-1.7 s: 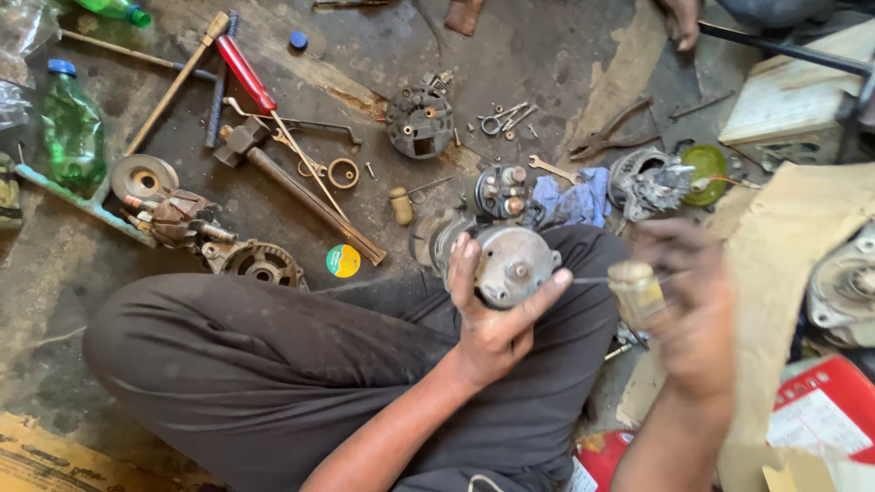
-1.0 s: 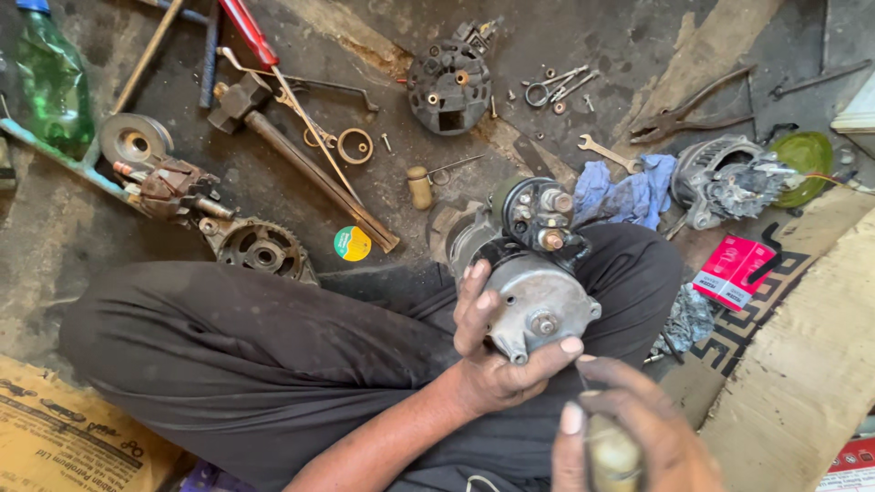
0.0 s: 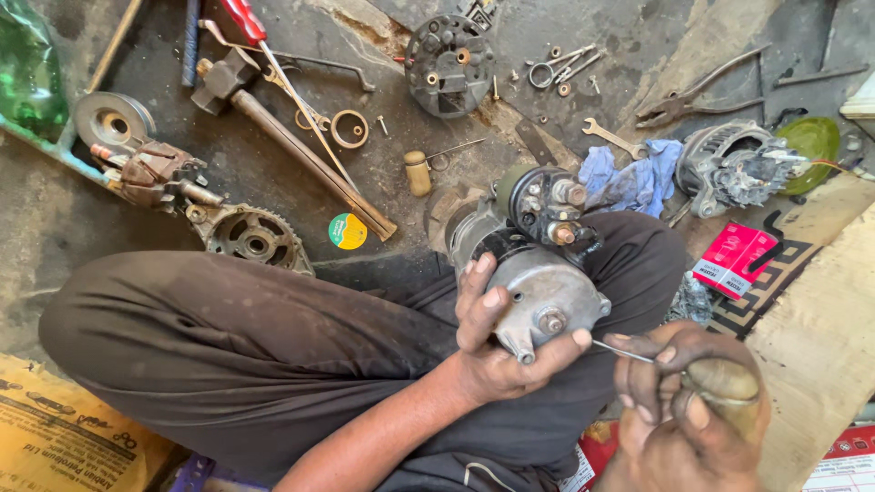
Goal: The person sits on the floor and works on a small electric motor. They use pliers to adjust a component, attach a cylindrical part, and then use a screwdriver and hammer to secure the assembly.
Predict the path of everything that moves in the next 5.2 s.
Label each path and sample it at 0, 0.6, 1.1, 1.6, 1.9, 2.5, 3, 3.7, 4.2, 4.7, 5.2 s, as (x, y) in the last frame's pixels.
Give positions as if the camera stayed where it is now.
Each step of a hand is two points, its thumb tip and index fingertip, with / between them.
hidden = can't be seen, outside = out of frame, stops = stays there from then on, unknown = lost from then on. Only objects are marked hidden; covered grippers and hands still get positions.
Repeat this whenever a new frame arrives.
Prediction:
starter motor with grey end cap: (526, 265) (525, 264) (523, 263) (527, 262) (530, 264) (508, 241) (523, 327) (529, 276) (529, 225) (549, 208) (553, 205)
wooden-handled pick tool: (719, 387) (782, 449) (713, 324) (576, 428) (534, 436) (597, 314) (618, 277) (649, 340) (637, 323) (591, 357) (551, 362)
left hand: (575, 325)/(583, 346) (574, 325)/(590, 349) (579, 329)/(594, 352) (574, 353)/(564, 360) (581, 344)/(571, 351) (562, 341)/(554, 352) (554, 334)/(507, 325) (538, 336)/(524, 276) (549, 336)/(531, 266) (536, 333)/(522, 271) (530, 342)/(516, 262)
right hand: (699, 410)/(674, 356) (693, 431)/(705, 371) (664, 340)/(649, 295) (529, 396)/(555, 357) (503, 395)/(527, 359) (539, 357)/(540, 308) (558, 339)/(556, 290) (594, 379)/(580, 310) (573, 360)/(577, 310) (535, 387)/(535, 324) (528, 400)/(515, 331)

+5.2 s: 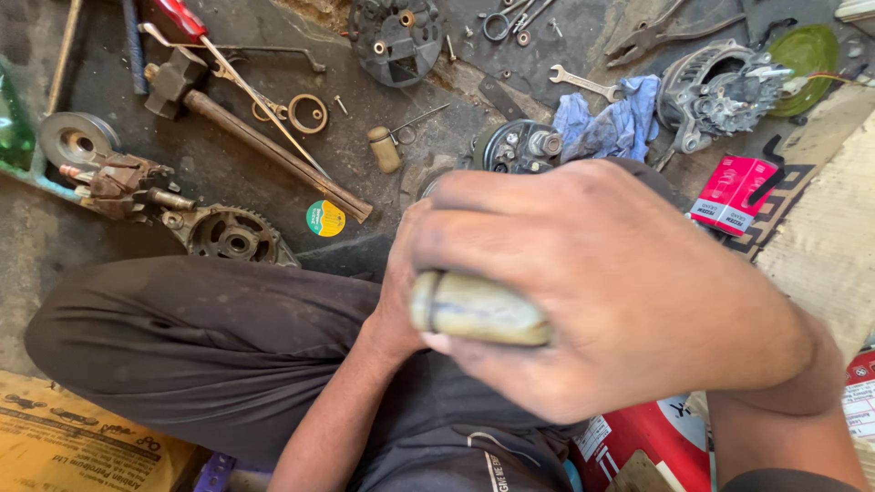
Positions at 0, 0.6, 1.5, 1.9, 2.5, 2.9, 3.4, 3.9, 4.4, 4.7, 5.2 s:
starter motor with grey end cap: (506, 157) (499, 242) (511, 238) (510, 245) (509, 242) (504, 246) (500, 247) (498, 235) (501, 233) (498, 236) (507, 229)
wooden-handled pick tool: (479, 309) (615, 253) (616, 236) (619, 232) (622, 232) (622, 230) (603, 208) (596, 176) (588, 172) (586, 173) (580, 166)
small metal nut: hidden hidden hidden (672, 281) (575, 309) (528, 295) hidden hidden hidden hidden hidden
left hand: (504, 301)/(474, 221) (517, 318)/(488, 224) (547, 258)/(543, 256) (555, 253)/(549, 245) (555, 256)/(549, 248) (558, 251)/(551, 237) (543, 225)/(537, 224) (534, 196)/(532, 202) (529, 191)/(524, 211) (527, 193)/(524, 210) (523, 193)/(508, 201)
right hand: (462, 351)/(435, 282) (560, 306)/(543, 246) (653, 265)/(678, 183) (672, 291)/(670, 261) (576, 316)/(594, 287) (533, 310)/(547, 293) (526, 316)/(532, 296) (518, 281)/(544, 268) unknown

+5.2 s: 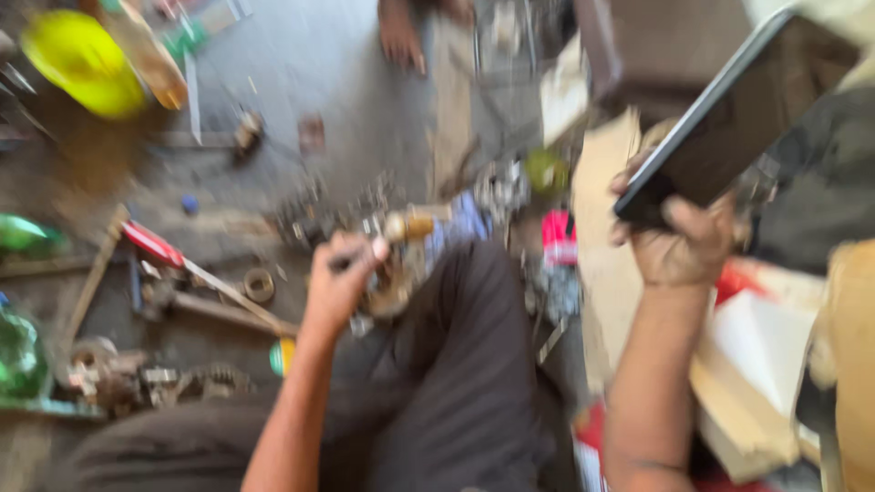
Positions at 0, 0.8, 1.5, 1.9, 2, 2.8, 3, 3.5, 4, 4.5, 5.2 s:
black smartphone: (736, 120) (571, 420) (573, 407) hidden hidden hidden hidden hidden hidden hidden hidden
metal T-handle socket wrench: hidden hidden hidden hidden (562, 303) (608, 267) (550, 250) (518, 247) (498, 252) (485, 251) (481, 254)
right hand: (674, 207)/(664, 151) (600, 408)/(564, 406) (556, 388)/(567, 387) (534, 306)/(542, 303) (554, 290)/(556, 292) (718, 260)/(676, 257) (629, 256)/(600, 255) (523, 252)/(528, 238) (462, 272)/(481, 249) (460, 274)/(461, 219) (441, 261)/(461, 221)

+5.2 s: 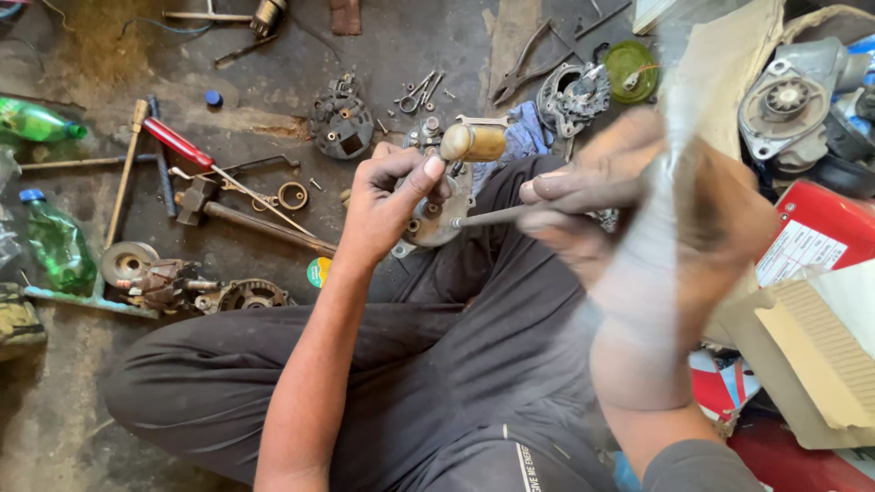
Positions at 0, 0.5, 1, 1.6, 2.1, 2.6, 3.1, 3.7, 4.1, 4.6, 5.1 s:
wooden-handled pick tool: (473, 142) (469, 144) (468, 144) (463, 140) (460, 143) (455, 140) (469, 145) (469, 146) (472, 147) (467, 147) (455, 147)
metal T-handle socket wrench: (602, 198) (555, 188) (557, 175) (537, 168) (544, 164) (542, 152) (707, 230) (694, 205) (675, 180) (671, 223) (604, 121)
right hand: (540, 204)/(572, 144) (498, 204)/(537, 183) (500, 200)/(556, 135) (484, 199)/(519, 161) (527, 211)/(513, 151) (530, 210)/(549, 166) (800, 203)/(739, 172) outside/(736, 184) (865, 207)/(729, 132) (855, 153)/(713, 65) (723, 177)/(713, 73)

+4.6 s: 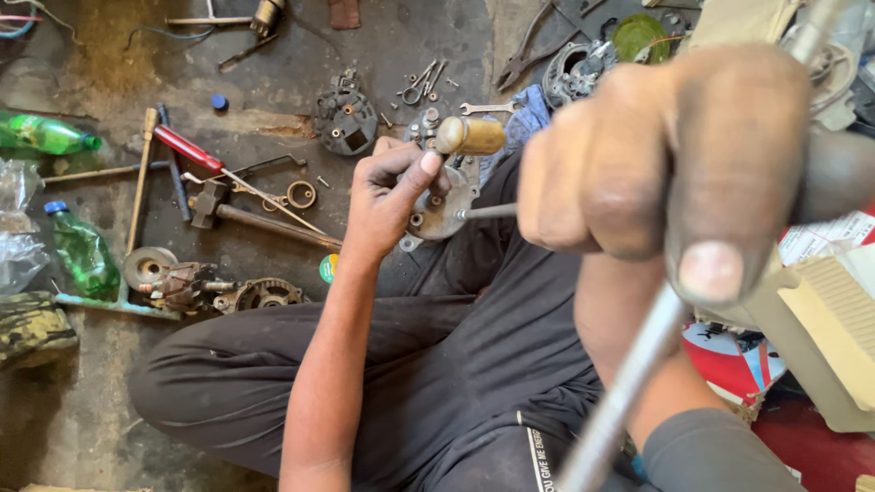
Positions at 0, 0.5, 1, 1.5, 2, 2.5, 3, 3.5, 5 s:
metal T-handle socket wrench: (670, 205) (597, 101) (587, 141) (557, 215) (582, 176) (613, 135) (574, 131) (567, 162) (570, 178)
right hand: (868, 119)/(707, 34) (725, 153)/(711, 42) (646, 169)/(717, 85) (703, 234)/(617, 148) (735, 137)/(466, 48) (684, 119)/(686, 89) (713, 171)/outside (668, 119)/(616, 42) (645, 109)/outside

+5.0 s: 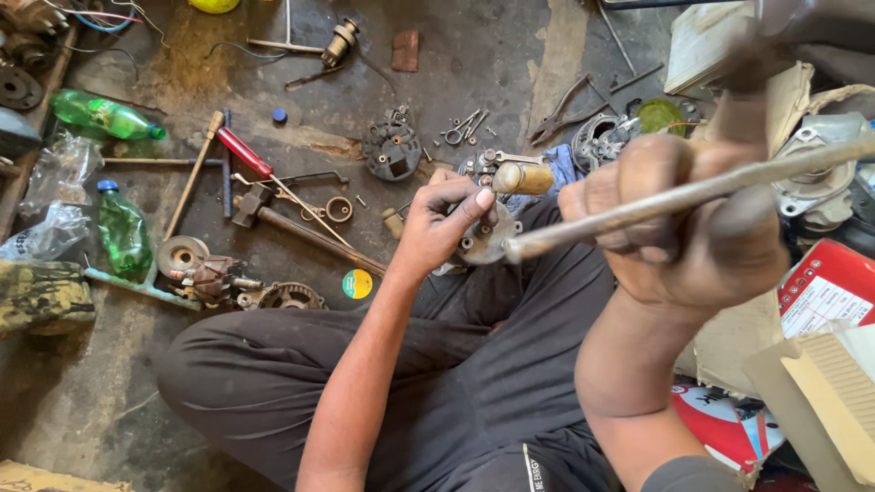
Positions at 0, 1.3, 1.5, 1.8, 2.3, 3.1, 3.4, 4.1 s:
wooden-handled pick tool: (522, 179) (500, 178) (477, 176) (476, 176) (448, 185) (430, 182) (454, 171) (440, 183)
metal T-handle socket wrench: (656, 212) (667, 181) (675, 183) (669, 187) (659, 193) (642, 214) (642, 215) (653, 193)
left hand: (490, 197)/(490, 217) (484, 194)/(481, 202) (474, 195)/(487, 193) (473, 193)/(492, 191) (445, 182)/(470, 194) (410, 179)/(465, 179) (443, 165)/(488, 173) (434, 175)/(462, 169)
right hand: (727, 166)/(771, 81) (662, 210)/(623, 179) (667, 211)/(625, 184) (670, 209)/(622, 191) (669, 211)/(626, 191) (688, 227)/(655, 197) (689, 227)/(657, 193) (675, 208)/(635, 189)

